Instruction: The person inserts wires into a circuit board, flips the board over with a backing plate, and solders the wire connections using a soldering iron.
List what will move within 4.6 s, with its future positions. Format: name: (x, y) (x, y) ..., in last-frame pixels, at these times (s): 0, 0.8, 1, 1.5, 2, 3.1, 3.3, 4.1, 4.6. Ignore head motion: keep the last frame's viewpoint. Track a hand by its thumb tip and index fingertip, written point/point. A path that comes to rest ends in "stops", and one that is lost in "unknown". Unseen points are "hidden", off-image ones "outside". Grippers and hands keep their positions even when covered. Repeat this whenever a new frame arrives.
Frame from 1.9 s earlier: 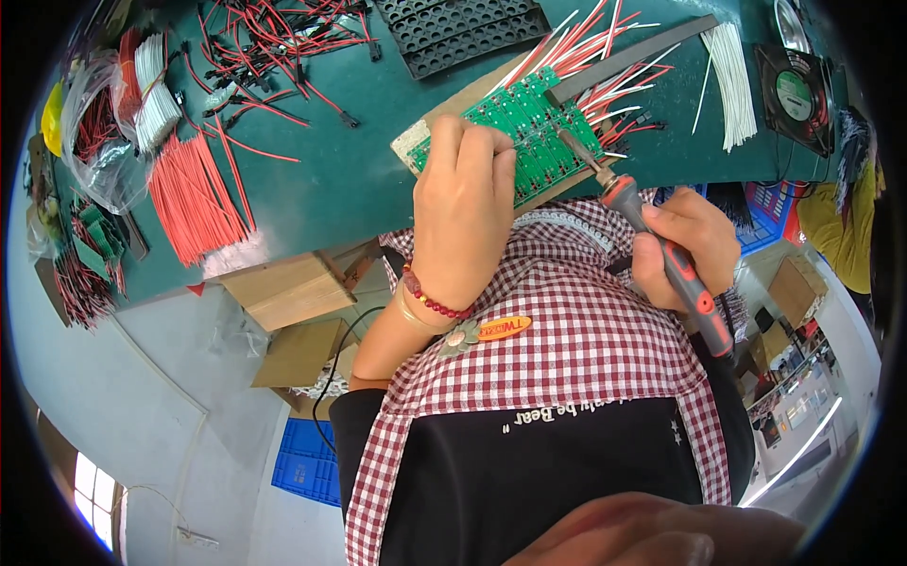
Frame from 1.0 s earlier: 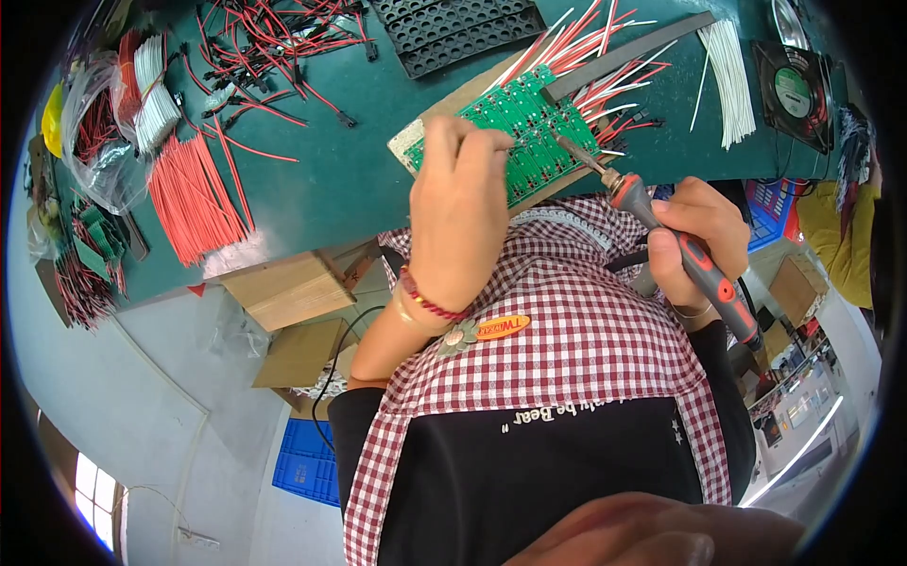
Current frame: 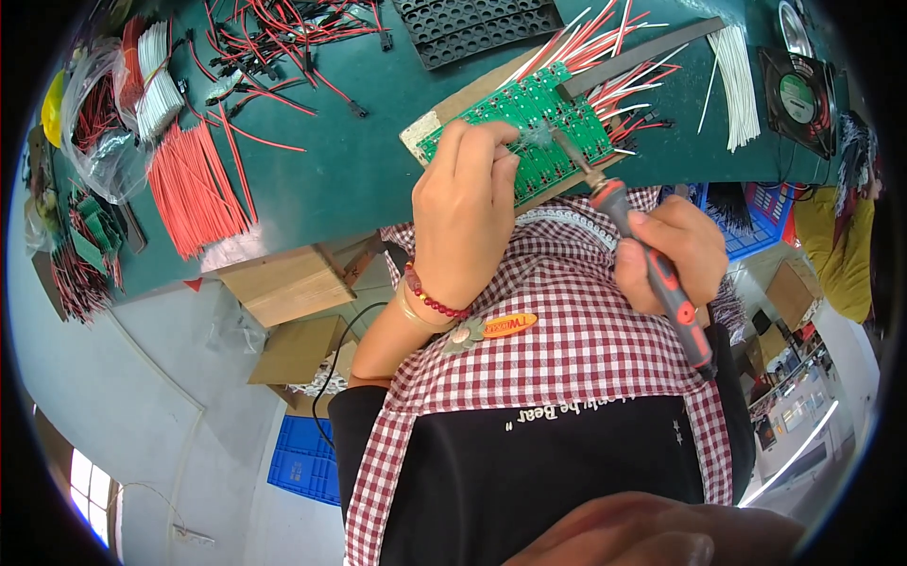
grey and red soldering iron: (641, 241) (654, 229) (665, 232) (665, 233) (643, 229) (622, 233) (613, 242) (628, 242) (619, 236)
thin silver solder wire: (529, 140) (539, 149) (538, 146) (500, 164) (504, 151) (500, 154) (503, 155) stops
left hand: (505, 156)/(506, 136) (523, 157)/(525, 129) (519, 162)/(516, 138) (464, 171)/(444, 171) (470, 170)/(465, 158) (470, 167)/(458, 165) (475, 167)/(463, 165) (479, 178)/(468, 180) (475, 178)/(465, 181)
right hand: (617, 237)/(631, 218) (636, 231)/(643, 206) (647, 234)/(656, 207) (654, 233)/(665, 212) (632, 229)/(642, 207) (606, 232)/(615, 211) (594, 240)/(604, 219) (615, 245)/(627, 223) (602, 237)/(614, 215)

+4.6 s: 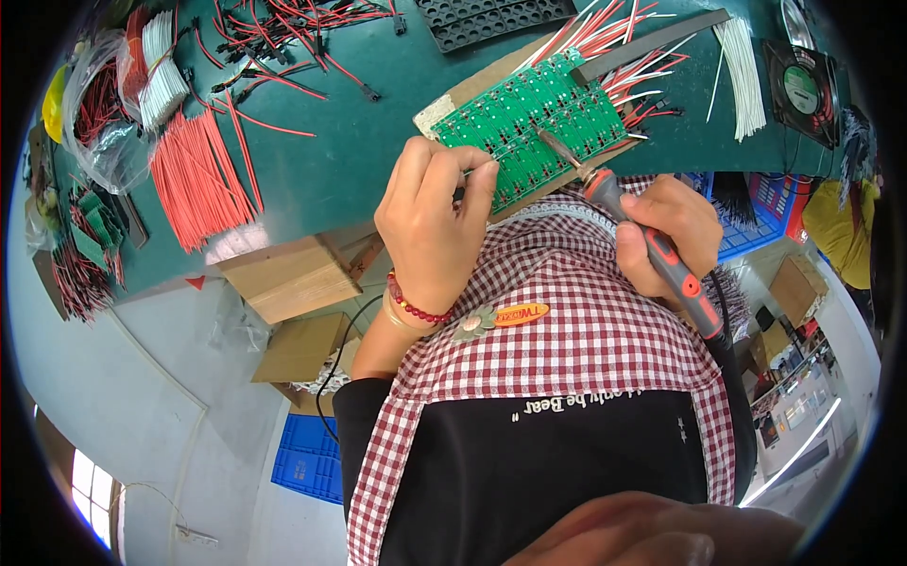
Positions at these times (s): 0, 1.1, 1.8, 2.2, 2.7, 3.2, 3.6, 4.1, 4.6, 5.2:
grey and red soldering iron: (633, 224) (652, 211) (638, 218) (622, 232) (633, 238) (637, 227) (640, 227) (637, 231) (614, 232) (627, 229)
left hand: (487, 166)/(476, 168) (493, 163)/(484, 164) (476, 167)/(462, 170) (477, 169)/(464, 173) (485, 164)/(473, 166) (493, 163)/(481, 167) (501, 164)/(490, 167) (475, 176)/(461, 178) (488, 161)/(478, 165) (487, 168)/(478, 171)
right hand: (616, 225)/(628, 202) (641, 215)/(645, 190) (620, 220)/(629, 193) (601, 230)/(612, 208) (611, 234)/(622, 211) (619, 227)/(630, 203) (622, 231)/(630, 204) (623, 235)/(632, 208) (596, 233)/(604, 211) (610, 232)/(619, 207)

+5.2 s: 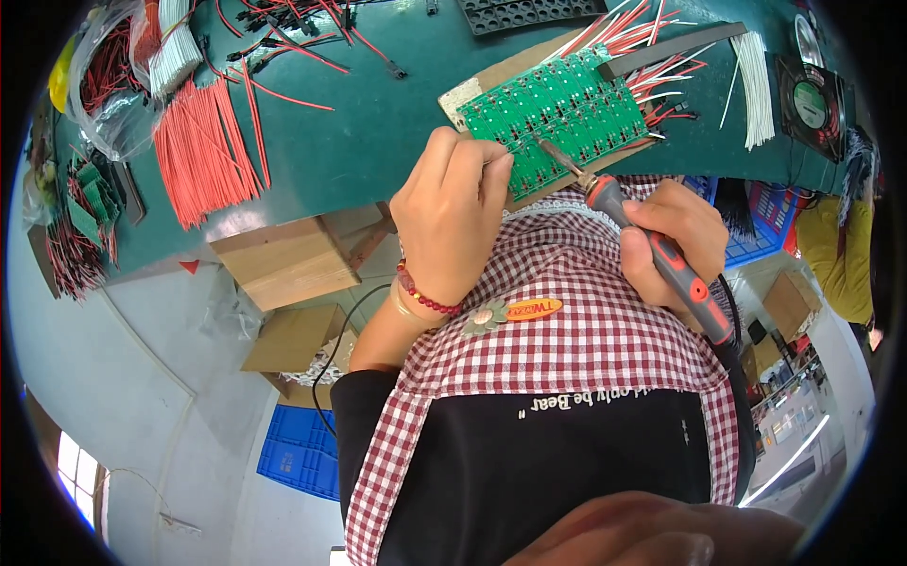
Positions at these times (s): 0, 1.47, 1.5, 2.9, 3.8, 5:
thin silver solder wire: (523, 144) (505, 146) (504, 146) (521, 150) (523, 144) (512, 146)
left hand: (500, 162)/(491, 164) (482, 160)/(473, 159) (482, 158)/(472, 159) (508, 165)/(497, 165) (490, 170)/(485, 166) (489, 164)/(474, 169)
right hand: (620, 232)/(631, 207) (611, 229)/(622, 202) (609, 228)/(619, 202) (617, 236)/(628, 211) (634, 238)/(645, 212) (605, 241)/(619, 222)

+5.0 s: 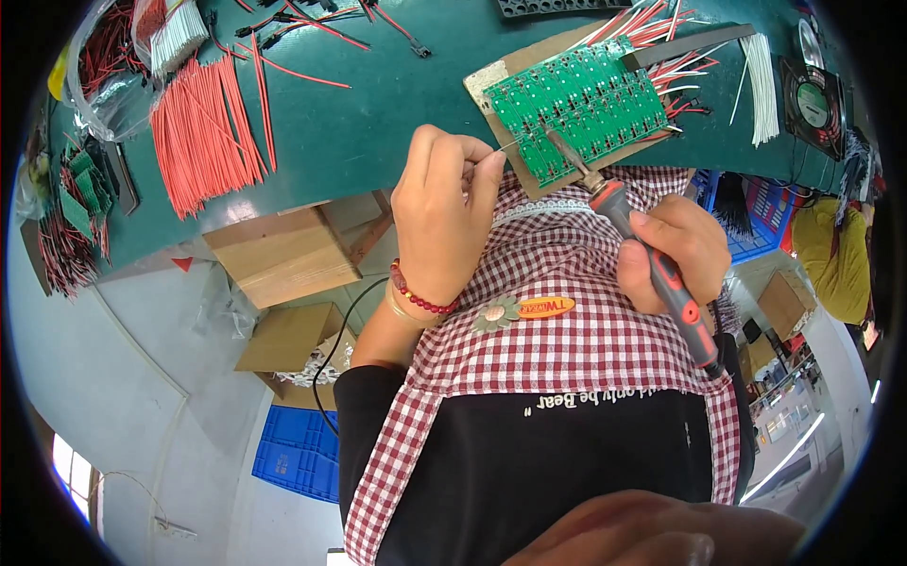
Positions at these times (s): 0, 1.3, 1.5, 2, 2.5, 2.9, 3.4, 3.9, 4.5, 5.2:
grey and red soldering iron: (639, 238) (650, 237) (641, 237) (656, 230) (673, 240) (653, 267) (638, 267) (645, 276) (644, 266) (660, 264)
thin silver solder wire: (520, 139) (530, 150) (528, 152) (530, 148) (537, 167) (540, 196) (532, 180) (526, 166) (547, 170) (559, 170)
left hand: (495, 158)/(479, 162) (508, 171)/(496, 176) (509, 168)/(497, 174) (504, 171)/(497, 173) (514, 187)/(501, 190) (510, 209)/(499, 216) (509, 200)/(496, 207) (505, 190)/(492, 193) (520, 183)/(513, 186) (529, 182)/(525, 181)
right hand: (616, 239)/(632, 218) (638, 243)/(650, 216) (625, 244)/(636, 216) (643, 233)/(656, 208) (665, 250)/(683, 225) (641, 271)/(656, 250) (625, 270)/(642, 250) (631, 274)/(647, 257) (633, 268)/(648, 246) (650, 263)/(666, 244)

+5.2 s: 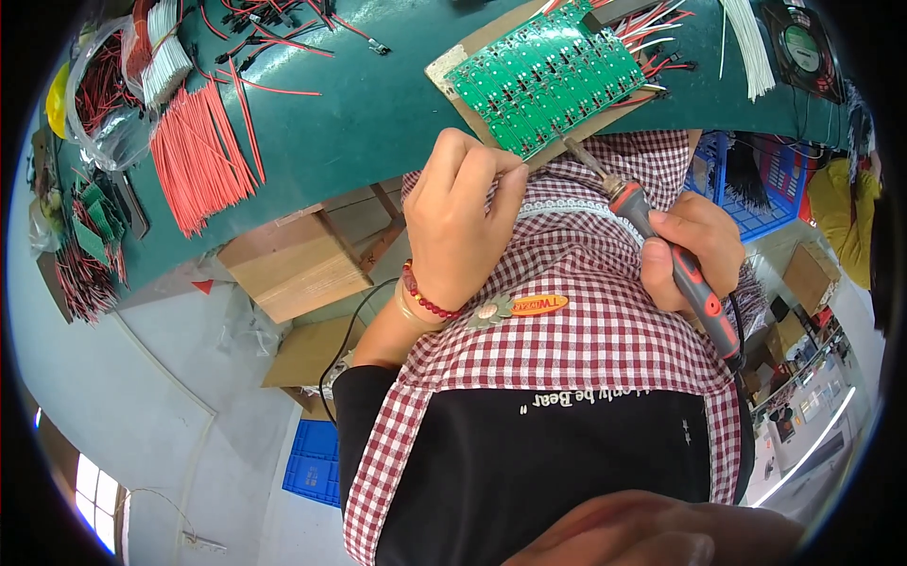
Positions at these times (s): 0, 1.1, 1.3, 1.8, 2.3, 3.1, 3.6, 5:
grey and red soldering iron: (656, 238) (659, 227) (654, 228) (676, 222) (655, 224) (670, 216) (694, 210) (694, 199)
thin silver solder wire: (539, 153) (549, 139) (552, 137) (554, 135) (559, 125) (568, 118) (571, 115) (587, 106)
left hand: (511, 169)/(505, 167) (522, 155)/(515, 155) (527, 151)/(520, 150) (527, 148)/(518, 147) (540, 136)/(530, 136) (548, 130)/(538, 129) (540, 132)/(530, 130) (569, 114)/(558, 113)
right hand: (646, 238)/(659, 215) (645, 228)/(659, 205) (642, 227)/(656, 205) (663, 221)/(678, 199) (643, 223)/(656, 199) (654, 216)/(670, 191) (683, 209)/(698, 184) (679, 200)/(693, 173)

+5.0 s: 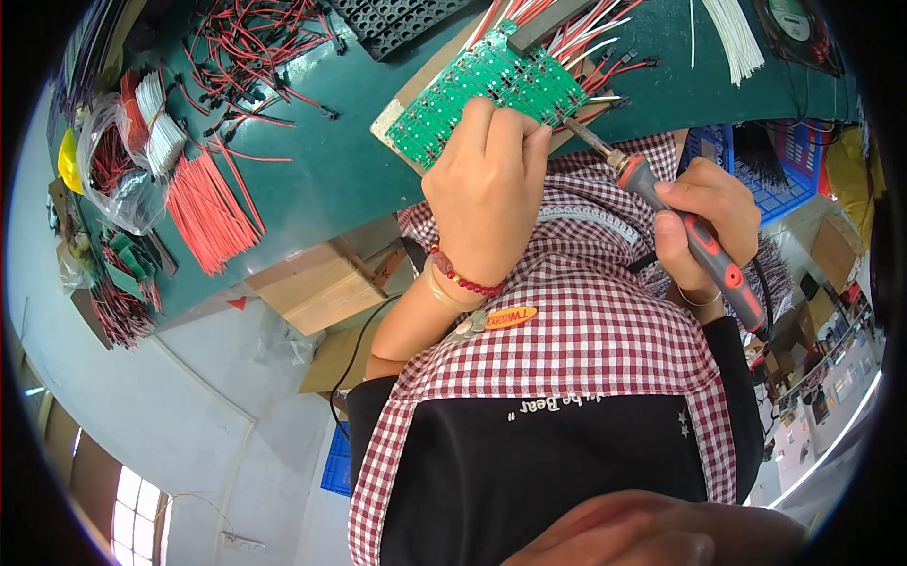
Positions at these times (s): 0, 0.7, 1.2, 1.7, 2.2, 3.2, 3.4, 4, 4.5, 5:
grey and red soldering iron: (670, 214) (689, 209) (669, 215) (687, 208) (679, 206) (681, 215) (680, 214) (664, 221) (675, 215) (647, 228)
thin silver solder wire: (556, 125) (556, 118) (564, 113) (562, 115) (569, 106) (536, 141) (528, 143) (526, 145) (499, 149) (465, 193)
left hand: (539, 134)/(525, 137) (536, 134)/(519, 137) (548, 126)/(535, 127) (543, 131)/(528, 135) (556, 118)/(543, 120) (502, 164)/(492, 163) (494, 171)/(485, 171) (499, 162)/(491, 164) (465, 168)/(456, 169) (443, 215)/(432, 221)
right hand: (656, 215)/(666, 187) (680, 206)/(689, 179) (655, 214)/(665, 184) (676, 207)/(689, 179) (664, 205)/(674, 175) (672, 219)/(681, 191) (668, 220)/(676, 191) (648, 223)/(655, 194) (669, 225)/(677, 196) (646, 242)/(652, 214)

